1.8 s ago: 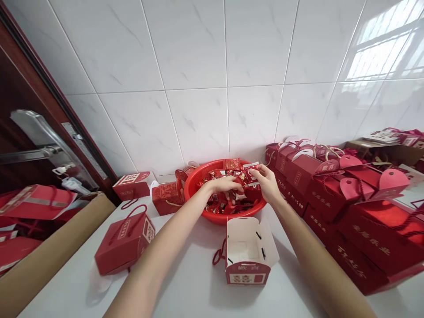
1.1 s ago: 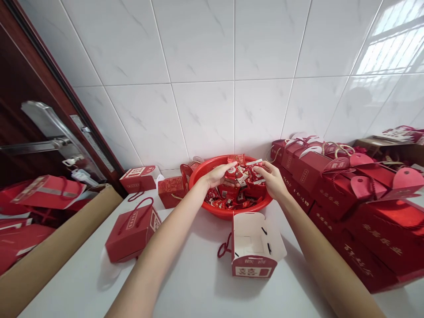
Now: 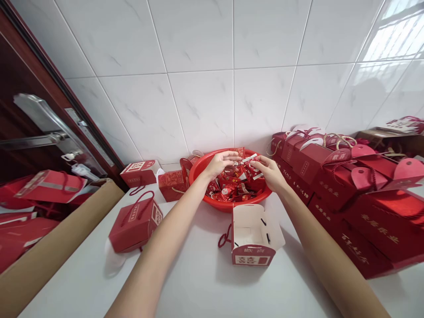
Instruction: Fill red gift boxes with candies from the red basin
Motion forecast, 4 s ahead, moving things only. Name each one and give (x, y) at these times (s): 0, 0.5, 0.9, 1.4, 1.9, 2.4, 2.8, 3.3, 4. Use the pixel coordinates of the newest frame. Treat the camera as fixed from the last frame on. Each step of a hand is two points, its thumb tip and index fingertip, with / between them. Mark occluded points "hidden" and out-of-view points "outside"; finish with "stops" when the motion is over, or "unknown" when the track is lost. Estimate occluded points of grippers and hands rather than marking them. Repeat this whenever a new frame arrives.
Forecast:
left hand: (236, 164)/(239, 155) (239, 169)/(242, 159) (245, 168)/(245, 169) (240, 168)/(237, 172) (233, 169)/(232, 174) (226, 168)/(230, 173) (221, 166)/(229, 164) (242, 190)/(246, 189) (234, 168)/(239, 167)

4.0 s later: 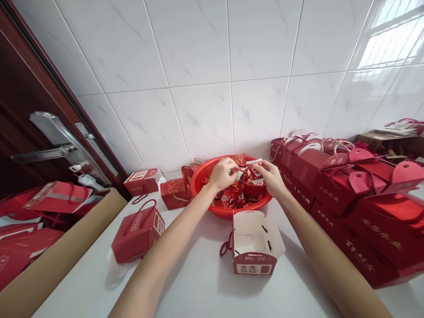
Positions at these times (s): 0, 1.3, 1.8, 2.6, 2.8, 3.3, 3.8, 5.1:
bunch of red and white candy packets: (254, 169) (254, 168) (254, 168) (253, 169) (251, 170) (247, 174) (250, 171) (252, 170)
left hand: (234, 174)/(239, 173) (237, 189)/(244, 180) (239, 166)/(244, 170) (239, 173)/(243, 170) (239, 174)/(243, 172) (242, 172)/(242, 171) (237, 176)/(244, 170) (239, 203)/(248, 205)
right hand: (251, 164)/(252, 165) (251, 163)/(252, 164) (251, 163)/(252, 164) (250, 164)/(250, 164) (248, 167)/(247, 167) (244, 174)/(241, 170) (246, 169)/(248, 170) (248, 166)/(253, 170)

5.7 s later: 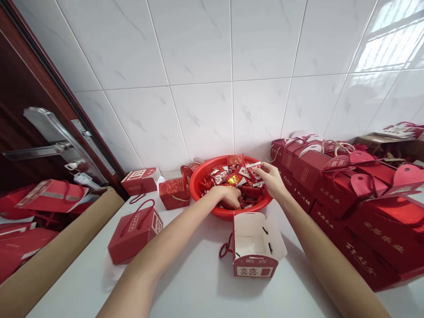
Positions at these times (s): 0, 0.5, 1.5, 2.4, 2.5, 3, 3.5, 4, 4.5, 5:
bunch of red and white candy packets: (254, 170) (255, 170) (255, 170) (265, 176) (270, 178) (259, 201) (248, 249) hidden hidden hidden
handful of small wrapped candies: hidden (241, 189) hidden (241, 211) (246, 233) (251, 250) hidden hidden hidden hidden
left hand: (236, 211)/(235, 211) (245, 199)/(240, 198) (238, 173)/(240, 174) (266, 199)/(268, 194) (268, 205)/(271, 198) (237, 225)/(242, 225) (223, 231)/(236, 222) (229, 249)/(241, 228) (236, 240)/(243, 222) (244, 250)/(232, 249)
right hand: (250, 167)/(252, 169) (252, 168)/(253, 168) (253, 166)/(254, 167) (272, 171)/(270, 171) (277, 176)/(276, 177) (255, 213)/(264, 217) (250, 216)/(252, 217) (253, 254)/(249, 247) (261, 249)/(258, 239) (255, 252)/(259, 232)

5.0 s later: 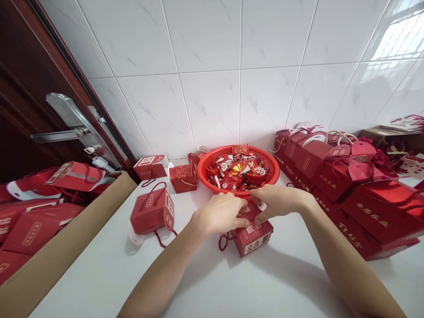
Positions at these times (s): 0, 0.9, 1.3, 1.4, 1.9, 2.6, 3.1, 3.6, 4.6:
red gift box with cord handles: (252, 232) (256, 233) (266, 229) (267, 228) (269, 229) (266, 226) (267, 228) (268, 227) (269, 212)
left hand: (247, 222)/(237, 221) (253, 228)/(246, 219) (253, 226)/(258, 211) (253, 228)/(257, 213) (250, 229)/(261, 215) (246, 197)/(250, 184) (245, 234)/(235, 231) (240, 217)/(239, 226) (273, 206)/(274, 184)
right hand: (256, 225)/(260, 210) (263, 208)/(266, 202) (264, 201)/(265, 197) (264, 203)/(266, 199) (269, 228)/(265, 215) (269, 200)/(266, 198) (273, 210)/(270, 209) unknown

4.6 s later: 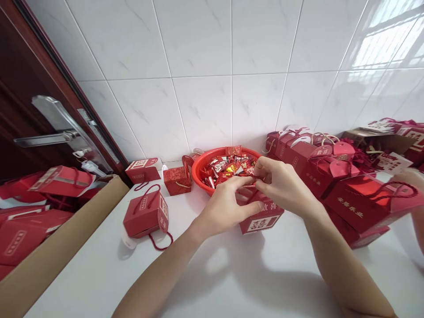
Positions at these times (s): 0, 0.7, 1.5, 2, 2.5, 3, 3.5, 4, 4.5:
red gift box with cord handles: (260, 209) (295, 182) (346, 167) (366, 161) hidden hidden hidden hidden hidden
red gift box with cord handles: (146, 215) (146, 215) (146, 215) (146, 215) (146, 215) (146, 215) (150, 214) (212, 233) (224, 236)
left hand: (262, 203)/(263, 183) (263, 191)/(261, 160) (266, 200)/(269, 195) (284, 224)/(287, 218) unknown
right hand: (261, 183)/(259, 181) (326, 125)/(323, 114) unknown

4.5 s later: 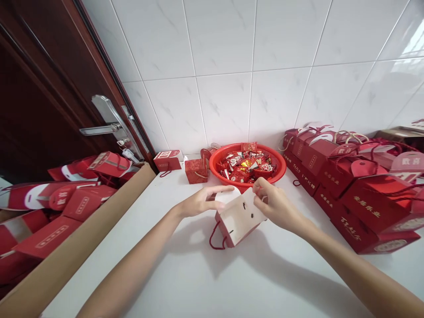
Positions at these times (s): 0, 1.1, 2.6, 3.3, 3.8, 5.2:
red gift box with cord handles: (237, 219) (242, 218) (245, 215) stops
red candy packets: hidden hidden (261, 152) (263, 149) (270, 145) (272, 145)
left hand: (227, 207)/(236, 190) (225, 204)/(230, 205) (237, 162)/(240, 162) (245, 169)/(248, 165) (253, 173)/(262, 163) (250, 149)/(252, 144)
right hand: (256, 199)/(257, 197) (262, 195)/(263, 200) (262, 158)/(257, 155) (260, 151)/(264, 149) (267, 147)/(270, 146) (269, 146)/(270, 146)

